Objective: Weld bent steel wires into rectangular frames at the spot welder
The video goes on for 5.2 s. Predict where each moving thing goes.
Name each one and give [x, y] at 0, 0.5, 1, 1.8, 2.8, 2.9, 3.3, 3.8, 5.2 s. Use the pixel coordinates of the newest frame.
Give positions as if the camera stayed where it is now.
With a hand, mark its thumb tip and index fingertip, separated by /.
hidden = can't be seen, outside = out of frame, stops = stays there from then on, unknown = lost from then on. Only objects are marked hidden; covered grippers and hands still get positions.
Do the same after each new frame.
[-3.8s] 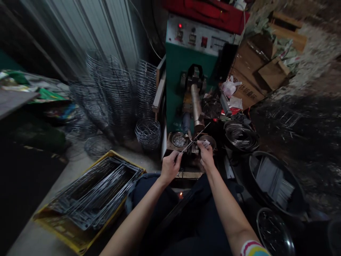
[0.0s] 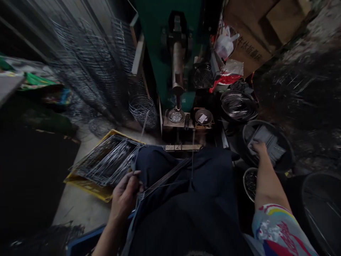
rectangular steel wire frame: [166, 153] [149, 168] [161, 154] [186, 154] [183, 151] [182, 149] [182, 148] [181, 145] [172, 88]
short straight steel rod: hidden [250, 147] [245, 154] [179, 155] [183, 150] [182, 149] [183, 148] [182, 145] [170, 88]
left hand: [137, 175]/[140, 172] [121, 198]/[118, 184] [128, 190]/[124, 173] [157, 180]/[151, 165] [150, 184]/[144, 168] [149, 184]/[143, 168] [150, 183]/[143, 167] [151, 178]/[143, 163] [148, 106]/[142, 100]

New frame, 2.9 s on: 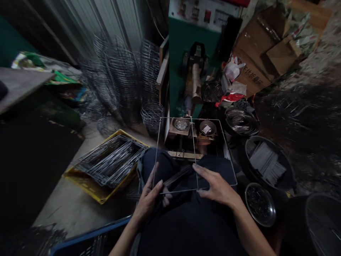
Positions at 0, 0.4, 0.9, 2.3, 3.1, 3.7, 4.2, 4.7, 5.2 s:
rectangular steel wire frame: [194, 152] [194, 151] [193, 148] [187, 99] [189, 150] hidden hidden [196, 143] [194, 132]
short straight steel rod: [194, 152] [194, 151] [194, 148] [186, 99] [194, 156] hidden hidden hidden hidden
left hand: [163, 180]/[155, 167] [164, 179]/[155, 165] [165, 175]/[156, 161] [167, 112]/[160, 106] unknown
right hand: [201, 191]/[193, 166] [201, 188]/[193, 164] [199, 182]/[193, 161] [210, 109]/[212, 107] [243, 168]/[236, 169] [250, 193]/[250, 191] [261, 199]/[259, 196] [255, 184]/[253, 185] [222, 146]/[222, 151]

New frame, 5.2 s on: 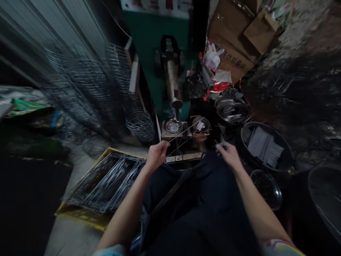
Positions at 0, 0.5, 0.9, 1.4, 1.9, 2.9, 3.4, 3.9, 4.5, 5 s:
rectangular steel wire frame: [184, 137] [178, 130] [177, 129] [177, 127] [176, 126] [178, 122] [179, 124] [100, 163] [99, 185] hidden
small metal pin: [216, 142] [180, 132] [178, 131] [178, 127] [177, 125] [180, 119] hidden hidden hidden hidden
left hand: [168, 145]/[170, 147] [165, 146]/[168, 148] [163, 146]/[166, 148] [163, 144]/[166, 145] [162, 142]/[165, 143] [165, 133]/[169, 136] [166, 135]/[168, 139] [68, 188]/[76, 187] unknown
right hand: [217, 146]/[217, 150] [180, 130]/[181, 135] [178, 129]/[180, 133] [178, 127]/[180, 131] [177, 125]/[179, 129] [181, 119]/[183, 124] [193, 135]/[195, 140] [199, 151]/[200, 150] [198, 153]/[200, 152] [206, 149]/[205, 149]

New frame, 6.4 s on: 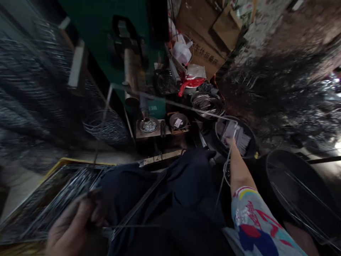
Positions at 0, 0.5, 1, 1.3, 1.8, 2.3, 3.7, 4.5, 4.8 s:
rectangular steel wire frame: [163, 160] [144, 183] [124, 170] [139, 172] [141, 174] [159, 171] [154, 163] [155, 163] [145, 134]
short straight steel rod: hidden [221, 147] [194, 150] [170, 168] [167, 161] [129, 186] [154, 163] [156, 161] [146, 136]
left hand: [96, 203]/[100, 194] [116, 238]/[109, 215] [93, 244]/[84, 219] [107, 235]/[97, 210] [106, 237]/[98, 213] [122, 224]/[115, 204] [115, 225]/[109, 200] [123, 227]/[109, 198] [117, 178]/[108, 156]

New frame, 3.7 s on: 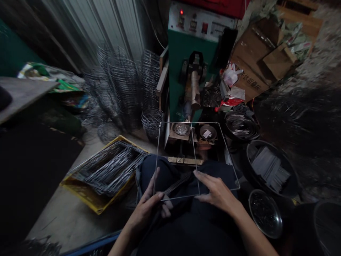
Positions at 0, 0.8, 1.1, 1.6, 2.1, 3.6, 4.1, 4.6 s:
rectangular steel wire frame: [195, 158] [197, 158] [193, 133] [188, 107] [184, 105] [190, 153] [194, 148] [197, 142]
short straight steel rod: [195, 158] [197, 157] [194, 134] [187, 105] [183, 104] [190, 155] [194, 152] [197, 150]
left hand: [163, 192]/[156, 173] [170, 195]/[159, 171] [170, 158]/[163, 141] [167, 123]/[162, 114] [165, 123]/[158, 114] unknown
right hand: [199, 198]/[193, 172] [198, 197]/[195, 171] [195, 159]/[197, 141] [194, 125]/[197, 115] [193, 124]/[195, 115] [261, 174]/[257, 170] [252, 199]/[253, 200] [259, 189]/[258, 192]

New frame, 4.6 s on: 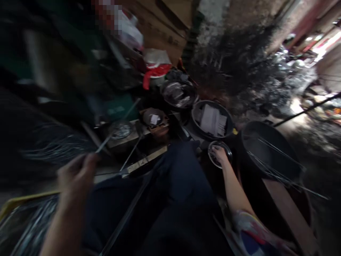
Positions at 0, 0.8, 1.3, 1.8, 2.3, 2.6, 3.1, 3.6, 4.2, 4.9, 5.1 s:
rectangular steel wire frame: [125, 146] [117, 139] [100, 143] [90, 138] [86, 132] [86, 132] [91, 135] [86, 134] [84, 134] [87, 129] [88, 127]
small metal pin: hidden [125, 145] [107, 139] [98, 139] [92, 135] [93, 132] [98, 136] [94, 133] [92, 133] [98, 126] [97, 125]
left hand: [99, 156]/[101, 160] [107, 148]/[110, 154] [81, 169]/[88, 179] [71, 170]/[81, 177] [68, 166]/[79, 173] [67, 165]/[78, 172] [74, 169]/[85, 175] [70, 166]/[82, 172] [69, 164]/[81, 170] [66, 153]/[74, 164] [68, 152]/[75, 162]
right hand: [211, 145]/[211, 146] [123, 146]/[130, 148] [106, 140]/[115, 142] [95, 139]/[105, 140] [89, 136]/[101, 137] [92, 134]/[102, 136] [95, 137]/[105, 139] [90, 134]/[102, 137] [90, 133]/[101, 135] [95, 125]/[106, 130] [95, 125]/[106, 129]

